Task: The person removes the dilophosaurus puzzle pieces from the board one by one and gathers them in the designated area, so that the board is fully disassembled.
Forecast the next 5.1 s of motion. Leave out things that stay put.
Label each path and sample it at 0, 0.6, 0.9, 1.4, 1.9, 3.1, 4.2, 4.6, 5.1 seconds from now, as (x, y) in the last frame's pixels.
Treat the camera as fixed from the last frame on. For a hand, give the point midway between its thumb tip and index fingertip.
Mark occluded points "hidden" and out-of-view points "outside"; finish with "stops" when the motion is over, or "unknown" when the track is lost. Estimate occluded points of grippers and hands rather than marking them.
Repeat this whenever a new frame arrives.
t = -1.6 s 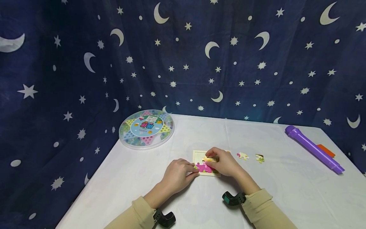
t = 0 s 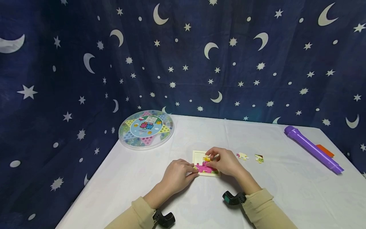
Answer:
pink and yellow puzzle piece: (206, 161) (207, 162) (214, 160) (233, 165) (243, 168) hidden hidden hidden hidden
right hand: (208, 161) (210, 158) (218, 157) (237, 160) (246, 165) (225, 164) (216, 166) stops

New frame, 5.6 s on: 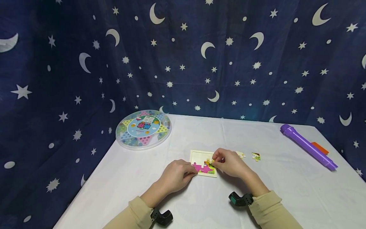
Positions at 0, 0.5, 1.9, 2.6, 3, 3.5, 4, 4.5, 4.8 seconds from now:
yellow and green puzzle piece: (209, 163) (210, 163) (209, 164) (214, 156) (227, 154) (246, 163) (258, 168) stops
left hand: (198, 175) (198, 175) (211, 179) (214, 182) (212, 180) (209, 178) (208, 179) (204, 175) (198, 167)
right hand: (215, 163) (214, 163) (213, 166) (216, 158) (231, 155) (252, 160) (263, 166) stops

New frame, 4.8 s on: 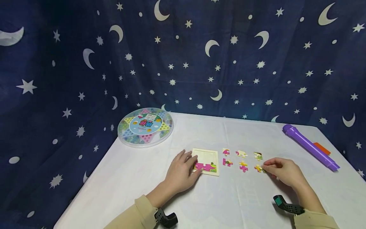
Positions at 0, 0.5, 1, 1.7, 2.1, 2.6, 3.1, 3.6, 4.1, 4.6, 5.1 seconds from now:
right hand: (266, 167) (266, 165) (258, 161) (225, 160) (212, 162) (206, 165) (204, 164) stops

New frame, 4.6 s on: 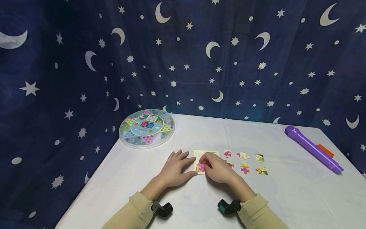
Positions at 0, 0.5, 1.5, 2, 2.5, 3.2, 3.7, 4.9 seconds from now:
pink corner puzzle piece with green edge: (200, 167) (200, 167) (212, 169) (225, 176) (231, 177) (230, 178) (230, 178) hidden
right hand: (204, 166) (203, 166) (214, 167) (227, 174) (234, 176) (232, 173) (221, 169) (210, 167)

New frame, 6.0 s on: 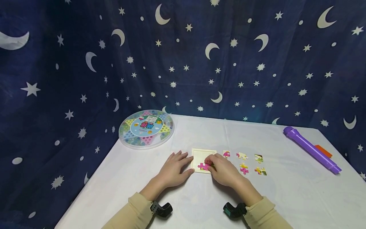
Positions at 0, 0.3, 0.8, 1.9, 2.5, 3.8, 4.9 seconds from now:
mostly pink edge puzzle piece: (204, 167) (204, 167) (204, 167) (205, 166) (219, 168) (244, 178) (244, 180)
right hand: (208, 169) (207, 169) (207, 169) (209, 166) (224, 169) (248, 177) (249, 179)

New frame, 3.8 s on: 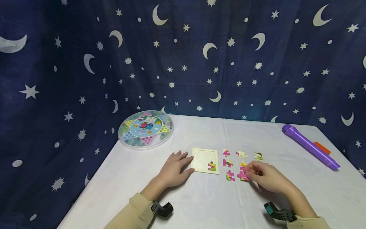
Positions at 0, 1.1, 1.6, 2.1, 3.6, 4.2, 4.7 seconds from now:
right hand: (248, 176) (248, 178) (241, 173) (229, 170) (213, 166) stops

